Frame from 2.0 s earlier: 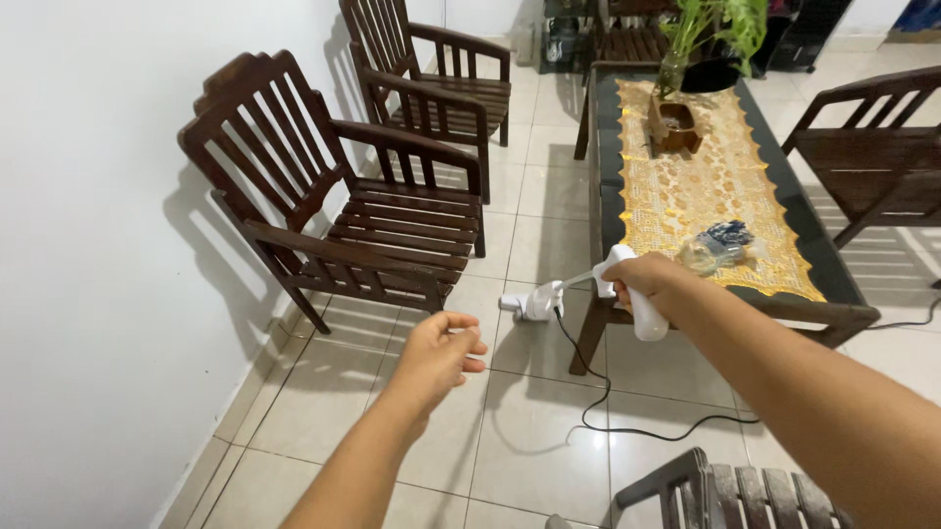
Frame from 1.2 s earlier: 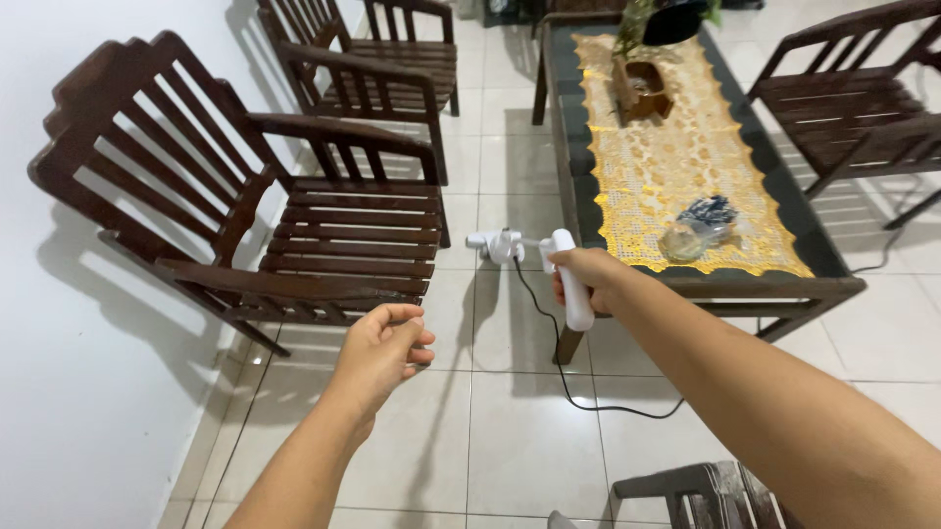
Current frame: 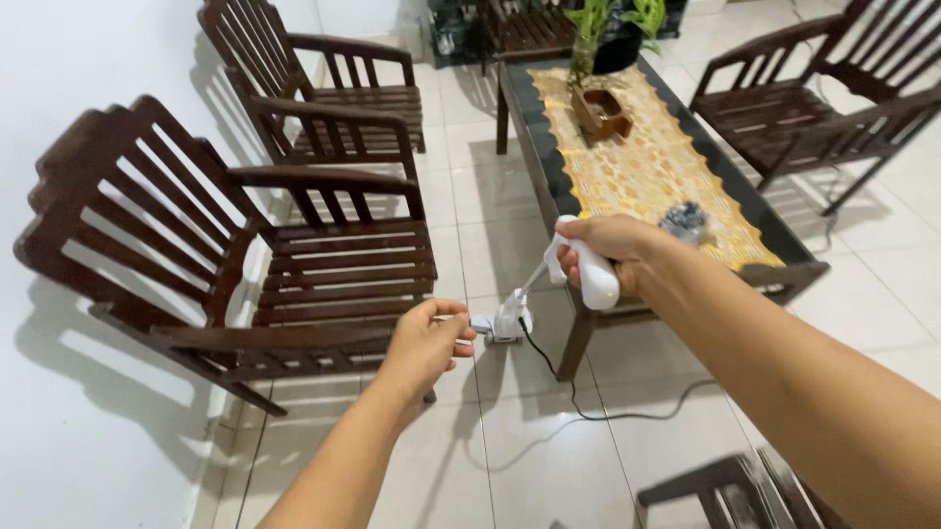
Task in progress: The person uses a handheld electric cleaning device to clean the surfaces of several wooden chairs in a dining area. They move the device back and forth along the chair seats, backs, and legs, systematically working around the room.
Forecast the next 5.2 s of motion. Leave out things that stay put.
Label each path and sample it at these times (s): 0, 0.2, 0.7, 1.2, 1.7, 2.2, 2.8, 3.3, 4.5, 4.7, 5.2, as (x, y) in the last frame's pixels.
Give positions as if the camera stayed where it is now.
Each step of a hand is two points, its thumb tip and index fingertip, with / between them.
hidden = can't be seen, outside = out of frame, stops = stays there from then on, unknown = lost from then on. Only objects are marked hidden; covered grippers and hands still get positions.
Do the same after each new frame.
white corded stick vacuum cleaner: (535, 278) (534, 248) (514, 201) (486, 134) (475, 121) (467, 104) (479, 122) (480, 128) (480, 131) (500, 142) (544, 170)
left hand: (462, 318)/(468, 315) (473, 271)/(478, 270) (452, 219)/(457, 220) (425, 125)/(431, 130) (419, 109)/(423, 115) (410, 121)/(413, 126) (426, 96)/(431, 103) (421, 123)/(424, 129) (428, 120)/(431, 125) (446, 126)/(448, 131) (479, 139)/(482, 141)
right hand: (559, 225)/(562, 237) (555, 205)/(555, 220) (539, 179)/(541, 198) (510, 122)/(512, 143) (496, 116)/(498, 132) (482, 105)/(486, 121) (502, 109)/(508, 125) (502, 89)/(504, 110) (504, 120)/(511, 139) (532, 128)/(539, 148) (600, 156)/(611, 170)

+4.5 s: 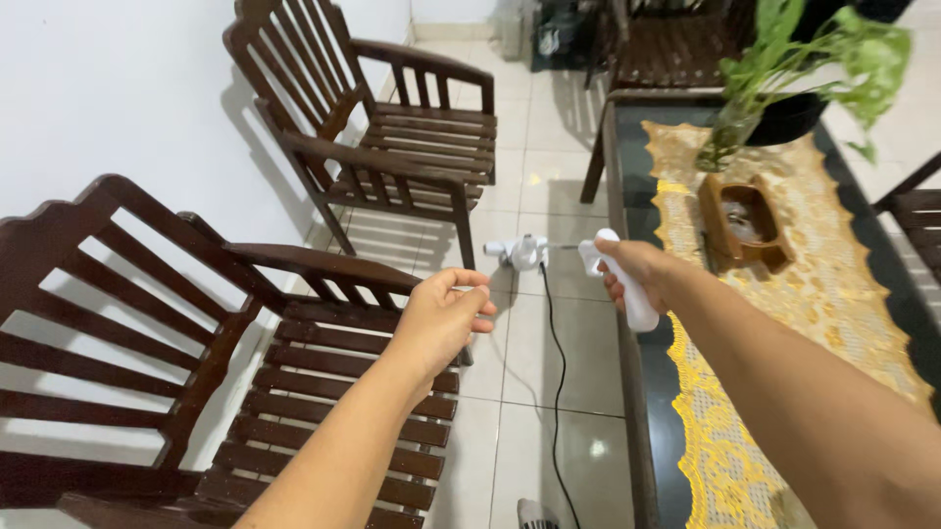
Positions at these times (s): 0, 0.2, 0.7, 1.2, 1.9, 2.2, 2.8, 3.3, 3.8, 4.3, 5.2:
white corded stick vacuum cleaner: (562, 248) (586, 283) (644, 367) (615, 266) (636, 284) (580, 256) (438, 268) (504, 257) (531, 263) (467, 256) (565, 265)
left hand: (482, 294)/(487, 287) (506, 318)/(509, 311) (552, 358)/(557, 344) (548, 291)/(548, 289) (554, 342)/(546, 331) (525, 342)/(517, 333) (487, 401)/(474, 388) (529, 364)/(518, 347) (521, 360)/(510, 345) (499, 403)/(491, 386) (564, 373)/(548, 345)
right hand: (598, 241)/(602, 269) (638, 275)/(641, 307) (743, 388)/(754, 401) (703, 291)/(696, 287) (730, 264)/(723, 261) (659, 225)/(658, 213) (491, 297)/(483, 281) (564, 239)/(561, 222) (571, 213)/(585, 212) (497, 254)/(483, 240) (603, 217)/(607, 215)

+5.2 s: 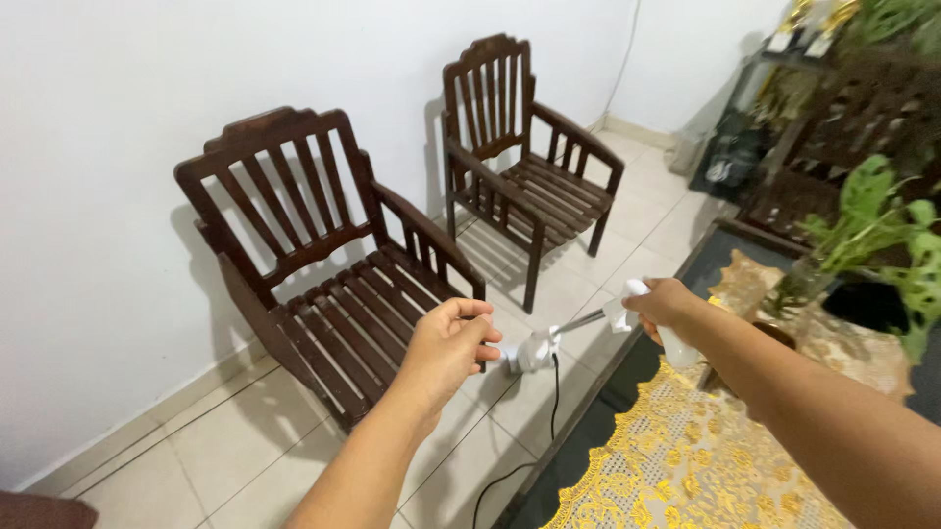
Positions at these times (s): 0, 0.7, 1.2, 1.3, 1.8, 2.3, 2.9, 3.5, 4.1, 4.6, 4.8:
white corded stick vacuum cleaner: (576, 323) (569, 310) (581, 281) (585, 284) (572, 285) (528, 307) (530, 267) (498, 246) (503, 239) (497, 233) (504, 241)
left hand: (483, 324)/(491, 314) (457, 317)/(466, 313) (471, 316)/(478, 313) (474, 314)/(482, 313) (454, 281)/(465, 282) (423, 269)/(435, 270) (450, 245)/(455, 254) (424, 234)/(431, 238) (435, 231)/(443, 237) (419, 221)/(429, 227) (416, 221)/(425, 225)
right hand: (623, 300)/(631, 303) (585, 251)/(590, 261) (591, 312)/(594, 305) (595, 324)/(597, 309) (596, 279)/(604, 288) (572, 301)/(575, 300) (582, 273)/(581, 261) (510, 266)/(520, 260) (535, 236)/(546, 239) (518, 233)/(531, 235) (521, 259)/(538, 264)

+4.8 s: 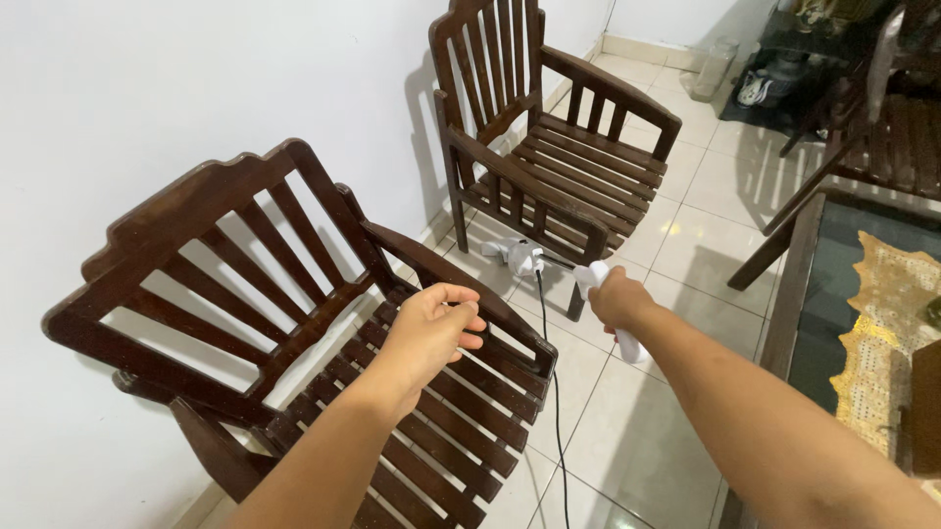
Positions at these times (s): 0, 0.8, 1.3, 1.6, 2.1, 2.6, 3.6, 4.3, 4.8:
white corded stick vacuum cleaner: (560, 263) (598, 274) (564, 268) (575, 262) (626, 333) (627, 354) (601, 319) (685, 403) (634, 351)
left hand: (469, 308)/(477, 301) (525, 316)/(530, 310) (490, 336)/(496, 331) (485, 367)/(490, 359) (525, 446)/(531, 430) (510, 523)/(518, 490) (577, 502)/(574, 475) outside outside
right hand: (591, 289)/(611, 287) (671, 253)/(686, 276) (598, 291)/(622, 289) (611, 284)/(631, 284) (698, 348)/(712, 363) (697, 355)/(715, 376) (650, 341)/(665, 338) (773, 383)/(779, 394) (684, 366)/(693, 364)

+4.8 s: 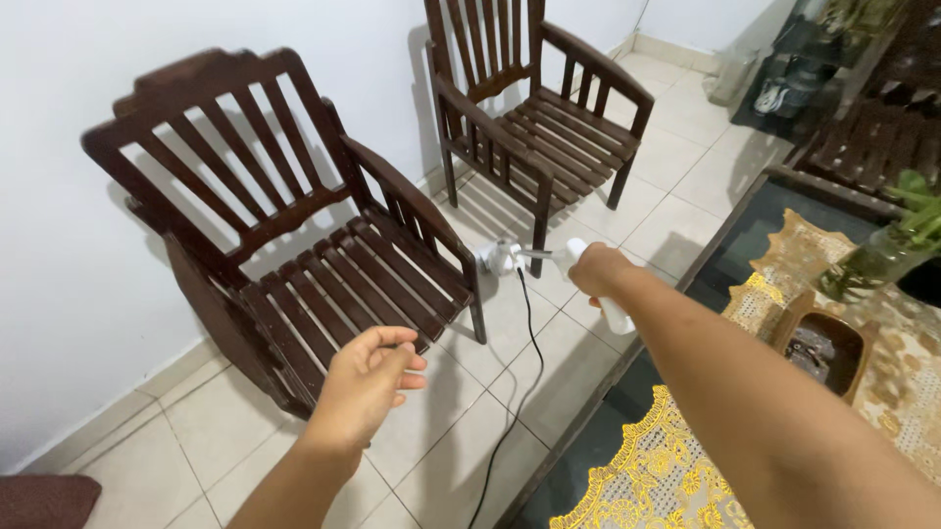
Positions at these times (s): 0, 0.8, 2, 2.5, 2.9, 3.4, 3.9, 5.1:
white corded stick vacuum cleaner: (540, 256) (571, 313) (450, 396) (447, 528) outside outside outside outside
left hand: (407, 349)/(415, 341) (376, 440)/(388, 415) outside outside outside outside unknown
right hand: (576, 270)/(587, 274) (636, 303)/(644, 313) (489, 422)/(501, 420) (468, 520)/(483, 514) outside outside outside outside

